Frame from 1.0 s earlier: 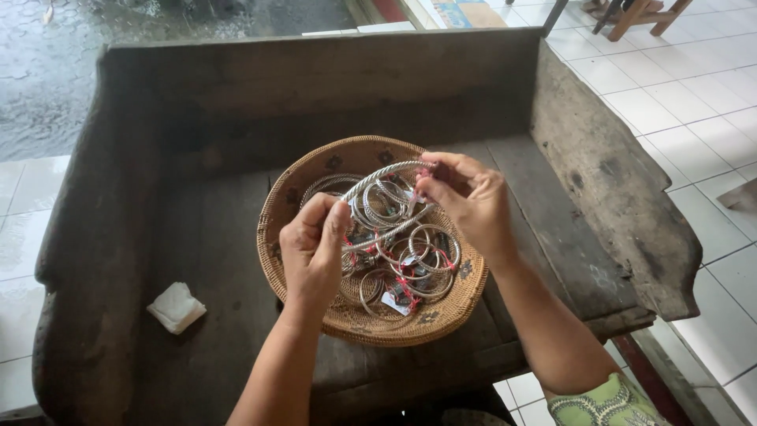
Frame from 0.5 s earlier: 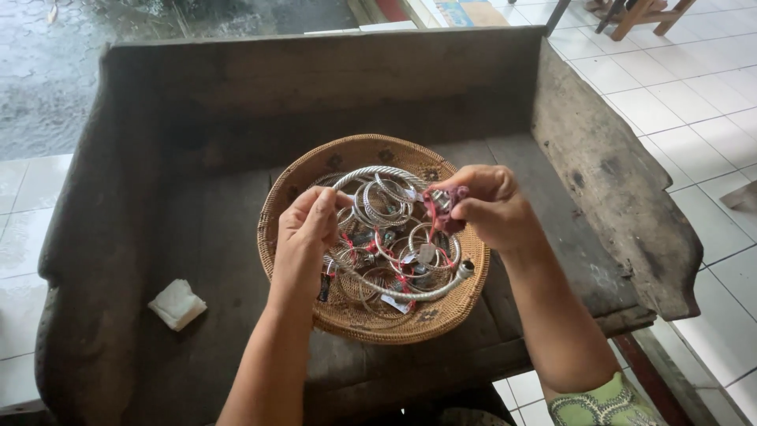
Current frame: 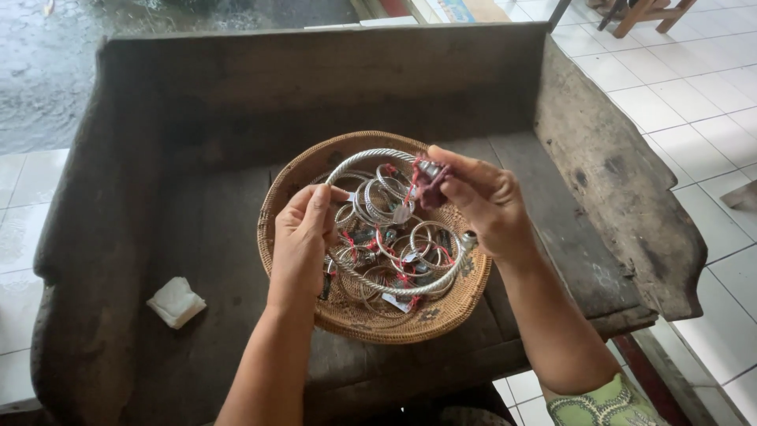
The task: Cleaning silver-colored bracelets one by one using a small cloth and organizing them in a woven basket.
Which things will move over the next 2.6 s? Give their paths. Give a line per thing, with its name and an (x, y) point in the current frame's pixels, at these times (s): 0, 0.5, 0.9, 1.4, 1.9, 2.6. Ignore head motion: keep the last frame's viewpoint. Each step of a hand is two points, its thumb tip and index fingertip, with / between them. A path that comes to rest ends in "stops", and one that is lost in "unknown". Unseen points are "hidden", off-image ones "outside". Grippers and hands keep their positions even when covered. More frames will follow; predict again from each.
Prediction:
large twisted silver open bangle: (392, 221) (389, 207) (345, 182) (367, 191) (350, 177) (354, 183)
small purple cloth: (432, 186) (454, 181) (421, 179) (423, 184) (448, 160) (438, 167)
left hand: (321, 186)/(345, 195) (324, 191)/(348, 198) (276, 187)/(304, 190) (309, 202)/(329, 209) (269, 190)/(300, 197) (282, 186)/(305, 200)
right hand: (450, 189)/(437, 157) (465, 156)/(449, 155) (426, 168)/(408, 161) (428, 166)/(414, 179) (459, 146)/(434, 145) (430, 175)/(418, 186)

